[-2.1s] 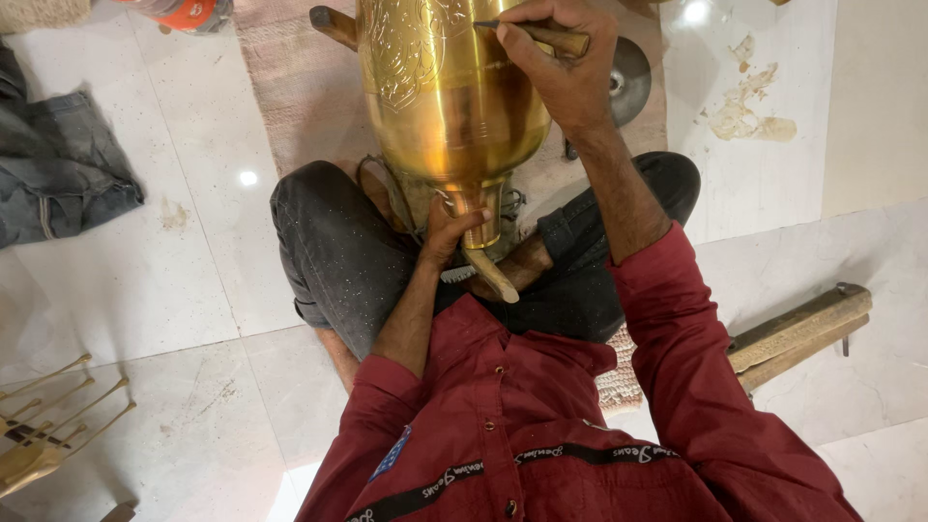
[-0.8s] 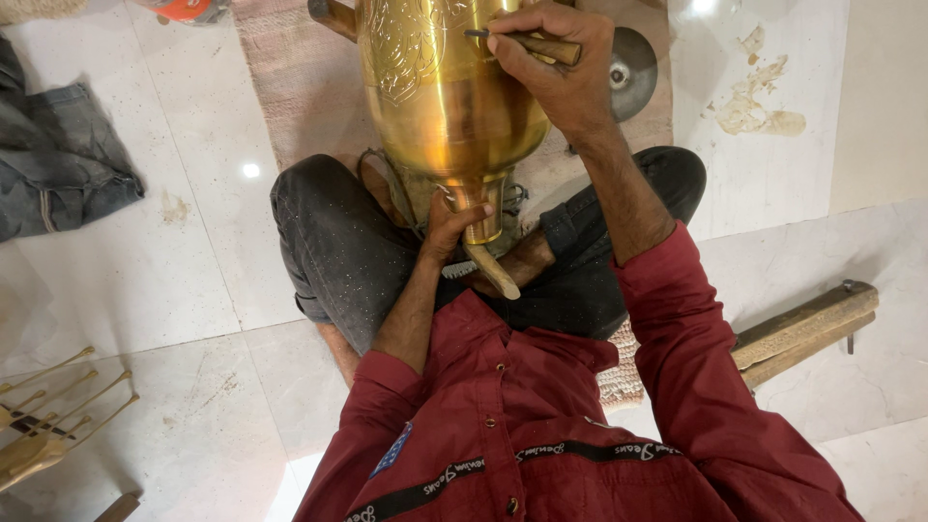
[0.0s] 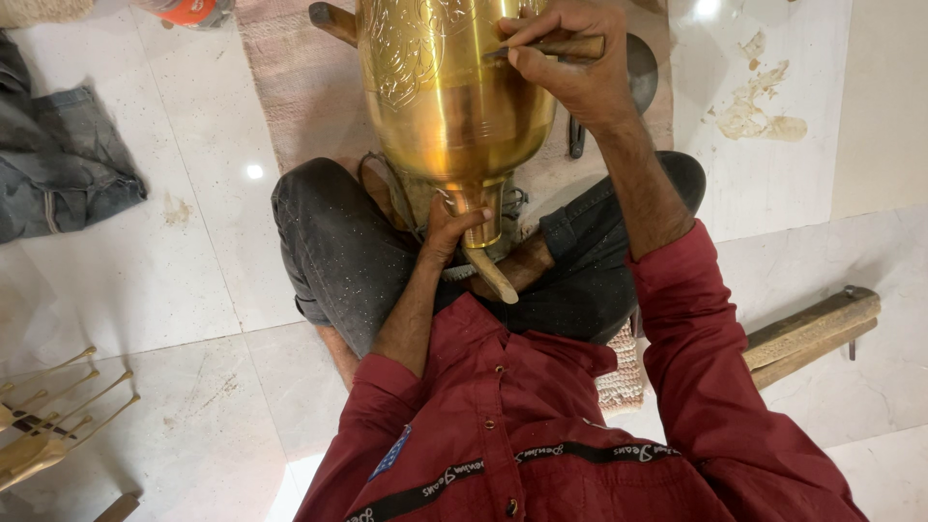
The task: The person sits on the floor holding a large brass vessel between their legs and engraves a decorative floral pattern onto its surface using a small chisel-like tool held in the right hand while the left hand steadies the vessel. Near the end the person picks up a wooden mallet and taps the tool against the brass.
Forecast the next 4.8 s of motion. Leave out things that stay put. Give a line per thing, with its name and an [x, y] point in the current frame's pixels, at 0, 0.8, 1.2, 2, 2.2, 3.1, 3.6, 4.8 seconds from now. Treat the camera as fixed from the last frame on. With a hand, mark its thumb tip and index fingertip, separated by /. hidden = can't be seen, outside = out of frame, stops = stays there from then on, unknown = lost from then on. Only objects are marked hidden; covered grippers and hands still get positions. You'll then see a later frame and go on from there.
wooden-handled engraving chisel: [548, 48] [557, 56] [559, 66] [557, 98] [559, 98] [563, 108] [555, 112] [555, 101]
left hand: [495, 207]/[488, 177] [493, 209]/[483, 180] [496, 217]/[490, 193] [500, 233]/[488, 197] [500, 234]/[489, 196] [500, 235]/[492, 199] [502, 232]/[494, 198] [504, 223]/[496, 191]
right hand: [507, 49]/[510, 42] [519, 54]/[522, 49] [526, 69]/[529, 62] [530, 110]/[528, 97] [532, 111]/[531, 99] [535, 122]/[534, 111] [526, 129]/[525, 113] [531, 95]/[530, 83]

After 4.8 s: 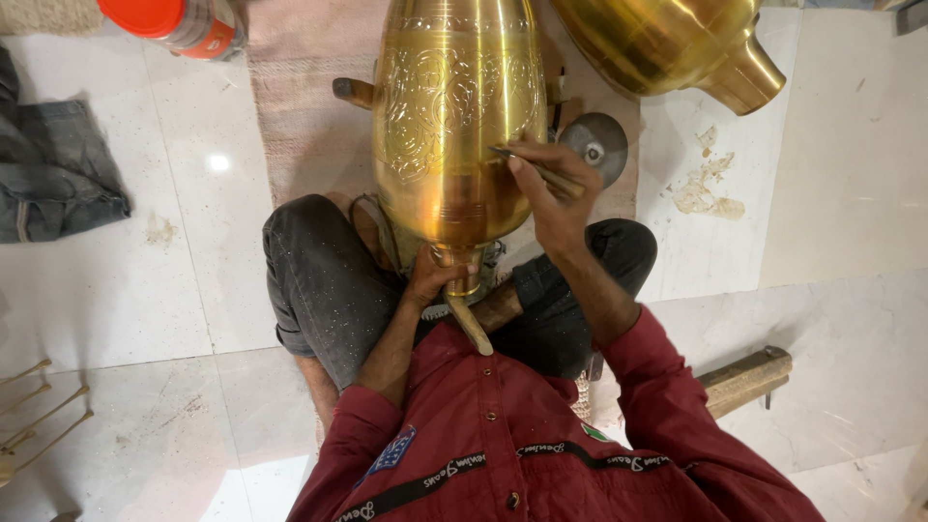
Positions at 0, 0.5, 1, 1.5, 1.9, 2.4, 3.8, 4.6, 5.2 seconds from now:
wooden-handled engraving chisel: [539, 170] [510, 196] [506, 194] [497, 194] [497, 196] [489, 206] [481, 207] [468, 219] [458, 224]
right hand: [519, 162]/[519, 152] [497, 175]/[499, 170] [490, 179]/[495, 170] [476, 182]/[480, 172] [476, 187]/[478, 176] [473, 191]/[478, 185] [462, 203]/[463, 188] [451, 210]/[455, 197] [441, 221]/[440, 206]

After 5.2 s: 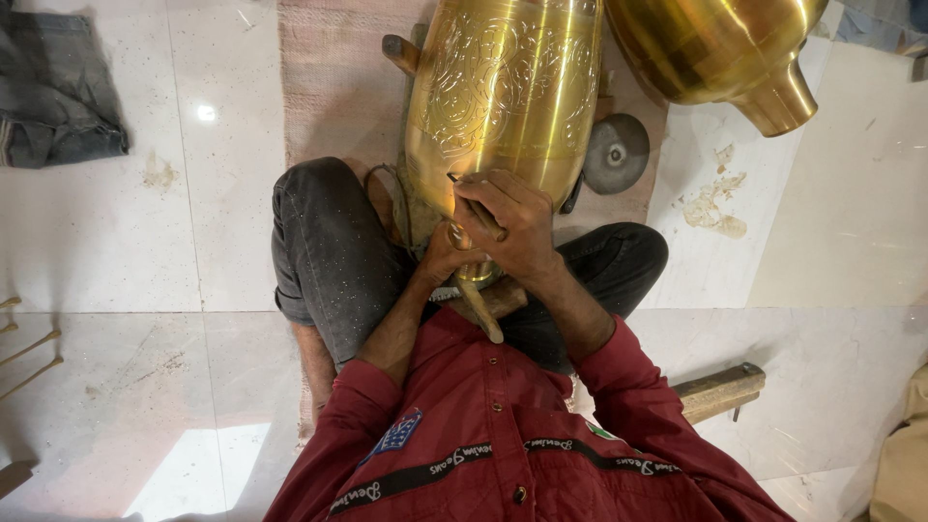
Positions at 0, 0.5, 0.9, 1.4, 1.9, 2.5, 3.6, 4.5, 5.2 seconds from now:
engraved brass vase: [503, 94] [496, 92] [487, 94] [479, 98] [474, 97] [479, 94] [478, 93] [485, 88] [485, 90]
wooden-handled engraving chisel: [477, 207] [630, 125] [610, 126] [599, 134] [590, 139] [604, 131] [583, 136] [561, 101] [561, 103]
left hand: [500, 250]/[498, 214] [508, 237]/[442, 200] [497, 242]/[450, 204] [481, 249]/[477, 231] [486, 248]/[476, 215] [501, 232]/[434, 196] [483, 239]/[472, 212] stops
right hand: [460, 202]/[462, 187] [648, 104]/[647, 102] [623, 98]/[619, 98] [597, 114]/[600, 113] [582, 121]/[584, 119] [607, 113]/[610, 111] [558, 126]/[566, 114] [517, 106]/[518, 98] [520, 107]/[520, 100]

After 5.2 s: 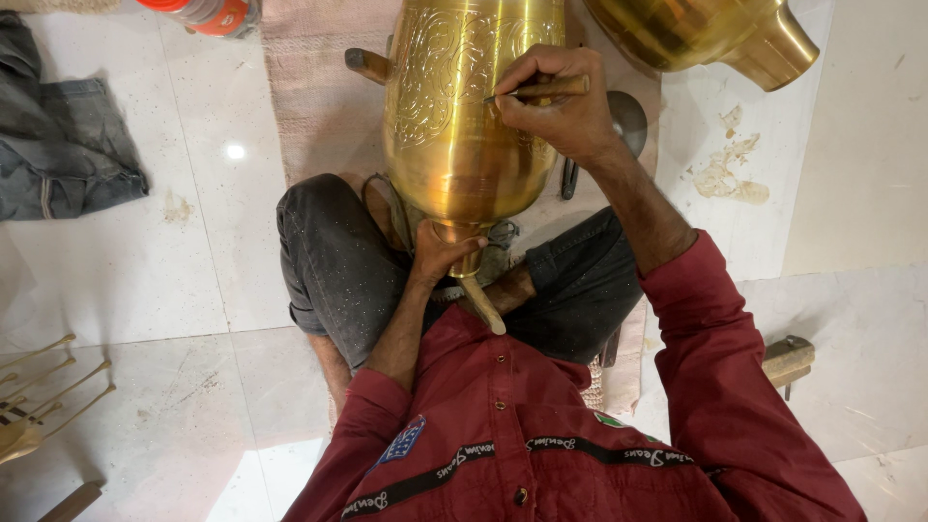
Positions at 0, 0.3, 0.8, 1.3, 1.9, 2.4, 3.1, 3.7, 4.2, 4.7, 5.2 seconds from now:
wooden-handled engraving chisel: [541, 90] [546, 96] [552, 112] [556, 127] [555, 150] [549, 172] [573, 171] [577, 165] [573, 174] [557, 197] [538, 208]
left hand: [490, 238]/[478, 210] [489, 238]/[478, 209] [490, 237]/[479, 208] [490, 236]/[479, 209] [490, 235]/[479, 210] [493, 234]/[481, 209] [505, 223]/[488, 203] stops
right hand: [501, 100]/[499, 93] [504, 101]/[505, 94] [516, 109]/[516, 104] [522, 119]/[524, 117] [526, 134]/[528, 133] [526, 151]/[527, 148] [557, 143]/[561, 139] [559, 134]/[565, 132] [556, 147]/[561, 145] [540, 170]/[544, 173] [521, 182]/[524, 184]

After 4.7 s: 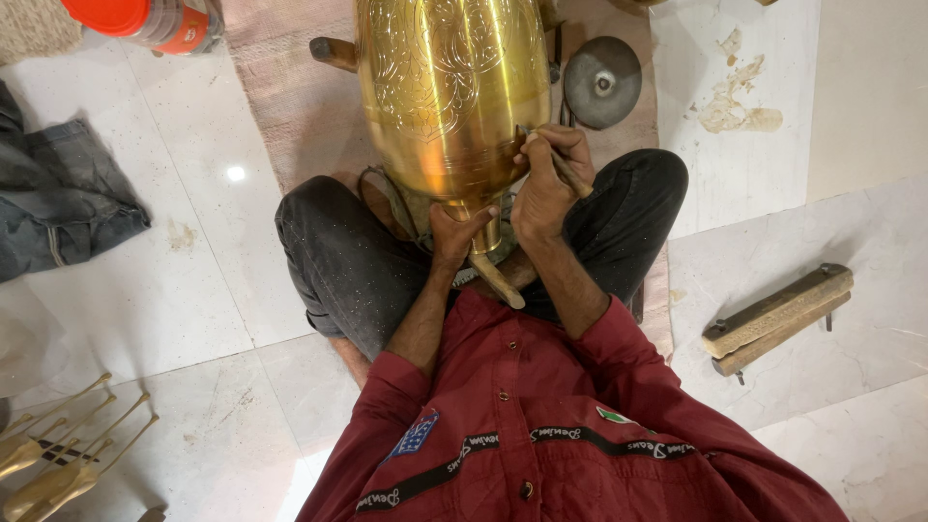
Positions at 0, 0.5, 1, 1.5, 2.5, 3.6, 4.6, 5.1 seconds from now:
wooden-handled engraving chisel: [557, 161] [539, 176] [535, 180] [521, 187] [502, 187] [582, 115] [540, 69] [543, 66]
right hand: [535, 136]/[540, 138] [517, 151]/[521, 153] [512, 153]/[515, 156] [499, 165]/[506, 167] [477, 169]/[482, 162] [557, 95]/[561, 94] [502, 70]/[505, 64] [503, 70]/[507, 65]

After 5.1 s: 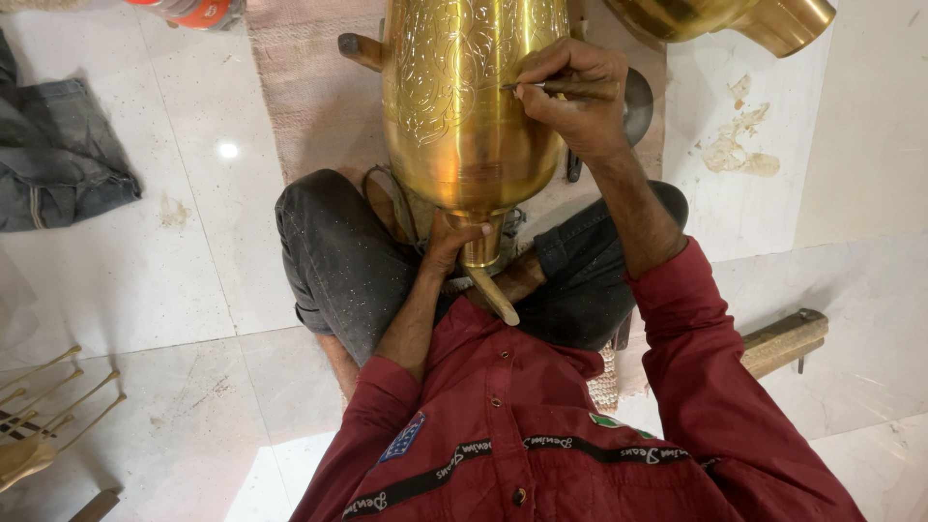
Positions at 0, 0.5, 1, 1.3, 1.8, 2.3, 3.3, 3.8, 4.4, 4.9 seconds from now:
wooden-handled engraving chisel: [561, 87] [558, 88] [553, 95] [556, 96] [566, 100] [579, 104] [567, 109] [558, 108] [586, 138] [551, 153]
right hand: [521, 86]/[526, 81] [522, 88]/[526, 81] [515, 100]/[517, 89] [517, 107]/[518, 98] [526, 107]/[533, 106] [535, 110]/[547, 110] [530, 129]/[533, 120] [520, 120]/[524, 112] [551, 113]/[556, 111] [535, 124]/[537, 124]

